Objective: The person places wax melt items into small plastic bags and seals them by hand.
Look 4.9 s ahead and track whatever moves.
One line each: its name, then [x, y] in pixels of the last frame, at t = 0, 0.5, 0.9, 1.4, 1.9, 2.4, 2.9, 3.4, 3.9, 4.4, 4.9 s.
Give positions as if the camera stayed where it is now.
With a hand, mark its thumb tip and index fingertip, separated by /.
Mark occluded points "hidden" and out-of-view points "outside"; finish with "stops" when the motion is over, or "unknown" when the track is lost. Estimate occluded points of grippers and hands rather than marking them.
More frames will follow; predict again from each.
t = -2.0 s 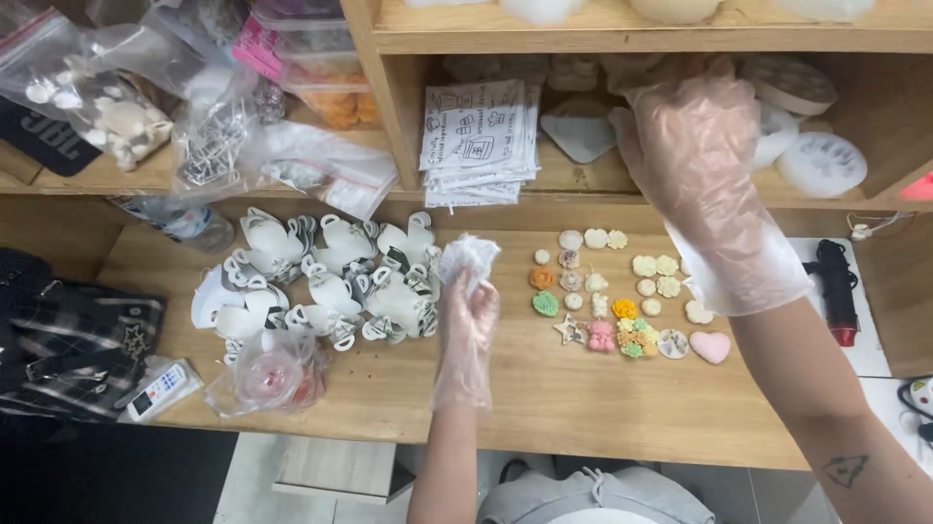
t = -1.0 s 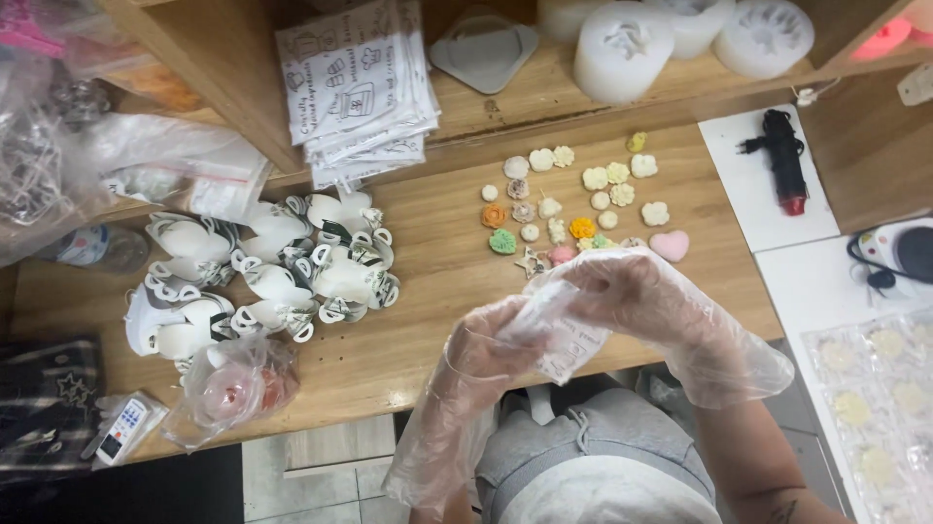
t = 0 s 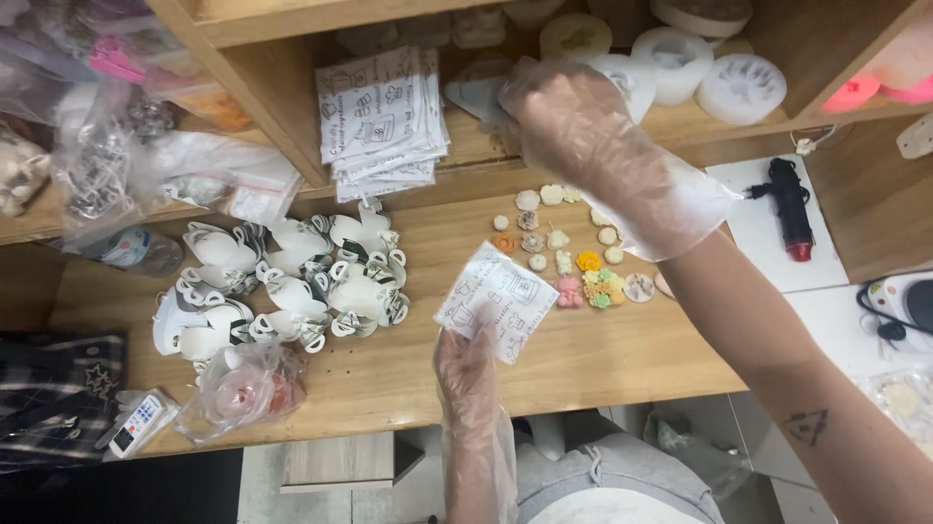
small printed plastic bag: [497, 300] [492, 290] [497, 284] [583, 340] [611, 346] [624, 346] [626, 349] [613, 359] [616, 362] [593, 357] [584, 338]
gray rounded square lid: [483, 93] [443, 33] [391, 92] [413, 118] stops
left hand: [489, 322]/[478, 294] [478, 319]/[466, 296] [484, 302]/[475, 276] [559, 315]/[560, 306] [590, 336]/[581, 337] [608, 350]/[602, 348] [605, 352]/[595, 344] [597, 351]/[594, 356] [593, 359]/[594, 357] [563, 341]/[564, 333] [550, 332]/[550, 314]
right hand: [517, 101]/[505, 78] [473, 43]/[482, 27] [447, 132]/[422, 96] [575, 314]/[563, 303] [629, 293]/[630, 282] [652, 307]/[652, 307] [658, 327]/[645, 304] [658, 338]/[637, 317] [660, 341]/[642, 323] [619, 352]/[604, 320] [582, 340]/[575, 305]

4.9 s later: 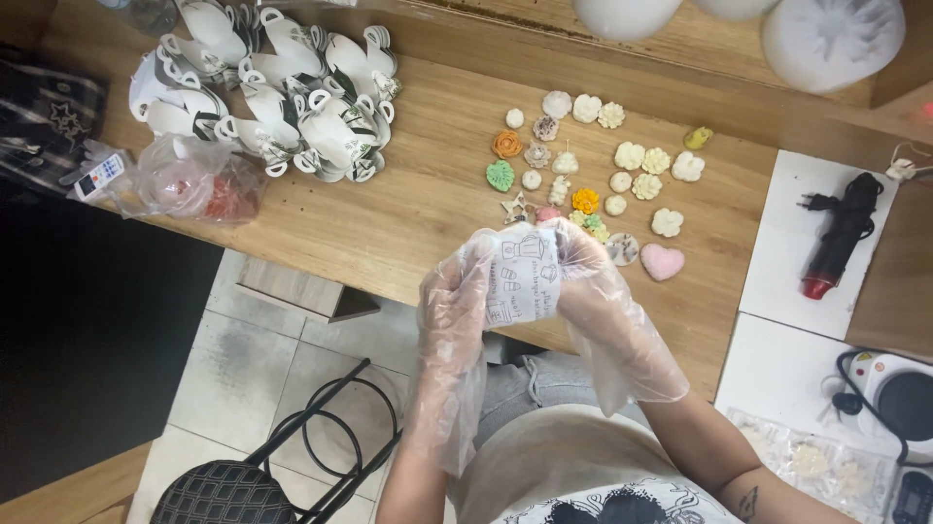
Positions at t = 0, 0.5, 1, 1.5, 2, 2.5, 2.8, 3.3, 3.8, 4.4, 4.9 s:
small printed plastic bag: [520, 275] [494, 248] [504, 227] [504, 236] [493, 215] [519, 228] [514, 227] [507, 224] [521, 231] [528, 227] [511, 231]
left hand: [484, 254]/[498, 237] [471, 224]/[469, 194] [463, 213]/[475, 178] [456, 212]/[463, 189] [438, 209]/[434, 177] [507, 251]/[512, 207] [484, 196]/[497, 196] [477, 181]/[499, 194] [484, 195]/[486, 208] [482, 182]/[492, 224] [475, 200]/[481, 163]
right hand: [517, 276]/[527, 238] [534, 272]/[530, 254] [550, 275]/[596, 278] [514, 272]/[593, 206] [549, 237]/[555, 208] [591, 233]/[579, 217] [572, 232]/[555, 213] [556, 237]/[560, 216] [547, 239]/[547, 203] [539, 229]/[544, 207] [558, 242]/[568, 237]

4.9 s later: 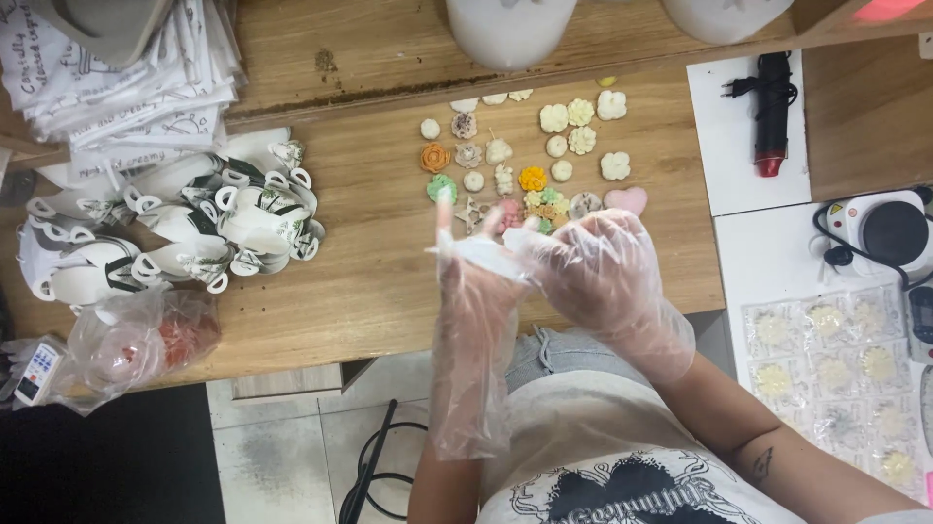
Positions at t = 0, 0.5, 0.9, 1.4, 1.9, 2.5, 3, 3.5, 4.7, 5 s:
small printed plastic bag: [488, 259] [486, 273] [495, 279] [510, 293] [455, 329] [461, 298] [472, 271] [470, 250] [466, 225] [468, 230]
cream flower wax melt: [582, 138] [582, 138] [582, 138] [582, 138] [582, 138] [582, 138] [582, 138] [590, 127] [515, 269] [508, 253]
left hand: [446, 252]/[429, 200] [462, 251]/[459, 209] [453, 249]/[464, 229] [464, 268]/[481, 268] [417, 309]/[444, 290] [423, 271]/[446, 260] [432, 242]/[455, 233] [418, 223]/[439, 221] [411, 202]/[423, 178] [417, 212]/[416, 168]
right hand: [536, 248]/[544, 242] [524, 286]/[524, 244] [545, 283]/[537, 265] [543, 279]/[548, 253] [623, 121]/[622, 102] [581, 145]/[605, 108] [584, 144]/[604, 116] [581, 143]/[603, 110] [542, 266]/[523, 262] [534, 260]/[523, 253]

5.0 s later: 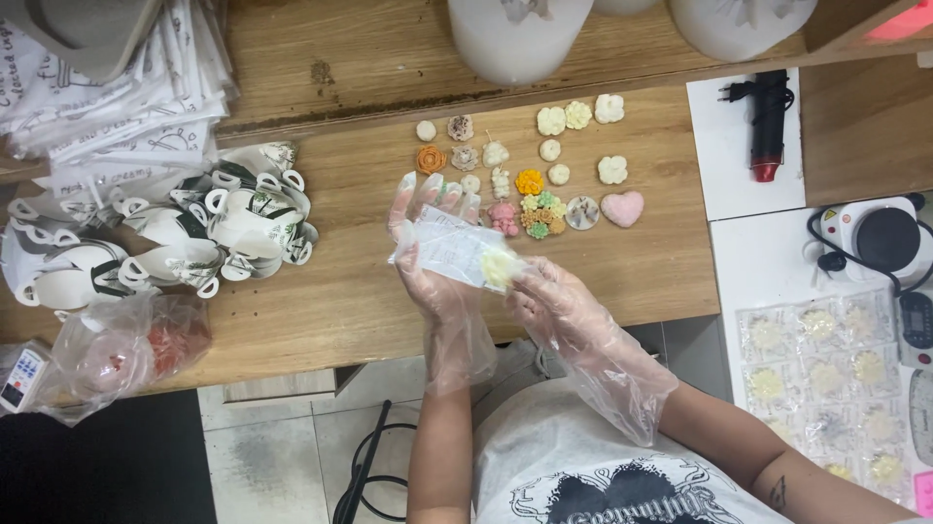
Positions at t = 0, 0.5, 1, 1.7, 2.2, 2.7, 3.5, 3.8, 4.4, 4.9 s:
small printed plastic bag: [455, 249] [460, 245] [470, 247] [513, 297] [528, 301] [527, 332] [532, 331] [534, 332] [560, 331] [689, 322]
cream flower wax melt: [497, 268] [474, 256] [472, 247] [508, 280] [522, 295] hidden hidden hidden hidden [713, 309]
left hand: [402, 234]/[403, 188] [404, 235]/[421, 181] [414, 231]/[431, 182] [462, 249]/[507, 217] [455, 290]/[516, 269] [499, 324]/[499, 298] [485, 310]/[485, 302] [499, 314]/[489, 303] [522, 319]/[516, 285] [686, 395]/[686, 312]
right hand: [522, 279]/[511, 270] [511, 292]/[505, 268] [502, 322]/[497, 271] [550, 297]/[527, 262] [545, 346]/[511, 291] [542, 319]/[531, 312] [558, 289]/[545, 288] [541, 285]/[541, 277] [587, 297]/[570, 271] [731, 316]/[728, 288]

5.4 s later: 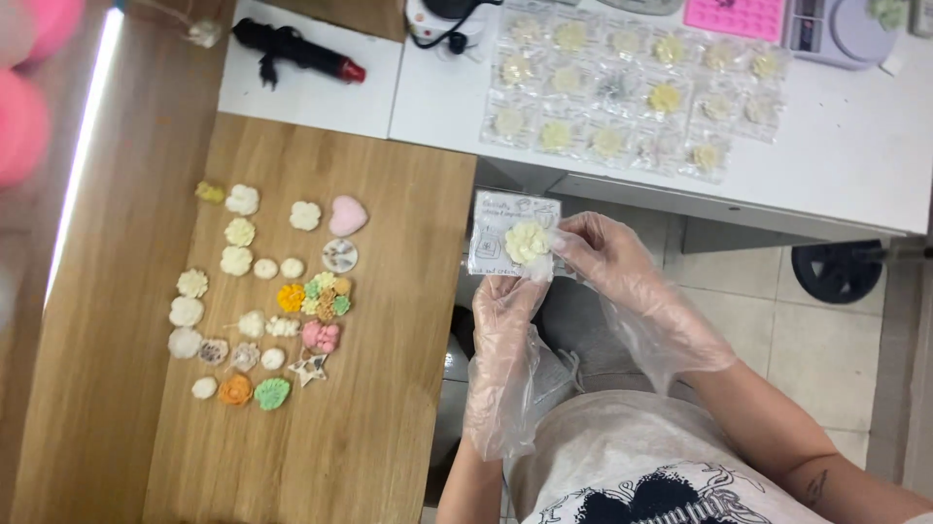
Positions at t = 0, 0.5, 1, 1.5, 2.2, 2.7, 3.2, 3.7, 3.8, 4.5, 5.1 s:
small printed plastic bag: [515, 236] [634, 229] [715, 191] [716, 191] [733, 224] hidden hidden hidden hidden hidden hidden
cream flower wax melt: [526, 242] [637, 231] [712, 195] [715, 189] [729, 221] hidden hidden hidden hidden hidden hidden
left hand: [524, 270]/[518, 244] [653, 264]/[648, 237] [706, 270]/[682, 253] [662, 287]/[645, 275] [597, 315]/[581, 299] [447, 427]/[441, 401] outside unknown
right hand: [555, 239]/[557, 232] [679, 215]/[671, 234] [749, 189]/[744, 197] [745, 179]/[745, 187] [788, 208]/[794, 204] [468, 414]/[451, 394] outside outside outside unknown

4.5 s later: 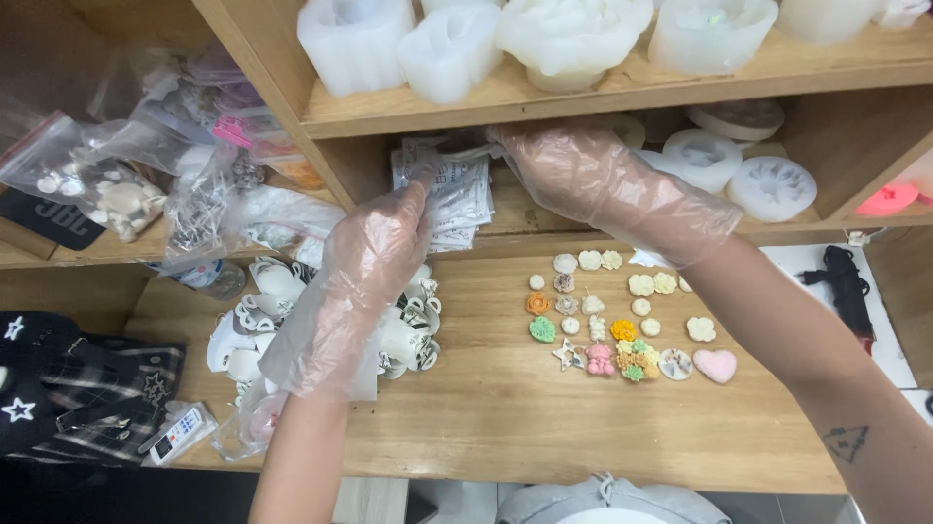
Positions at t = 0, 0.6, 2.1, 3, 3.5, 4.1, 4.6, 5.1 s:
gray rounded square lid: [469, 151] [472, 133] [469, 145] [469, 185] [469, 185] hidden hidden hidden
small printed plastic bag: [445, 182] [461, 177] [415, 166] [547, 331] [579, 424] [646, 494] [700, 471] [696, 482]
left hand: [428, 213]/[424, 184] [447, 211]/[439, 171] [411, 194]/[403, 187] [482, 373]/[496, 357] [543, 458]/[543, 450] [623, 456]/[603, 405] [680, 472]/[675, 459] [675, 477]/[670, 463]
right hand: [506, 147]/[496, 123] [508, 141]/[497, 128] [526, 167]/[515, 138] [603, 303]/[569, 278] [612, 466]/[608, 428] [667, 482]/[650, 467] [729, 431]/[705, 414] [701, 439]/[662, 408]

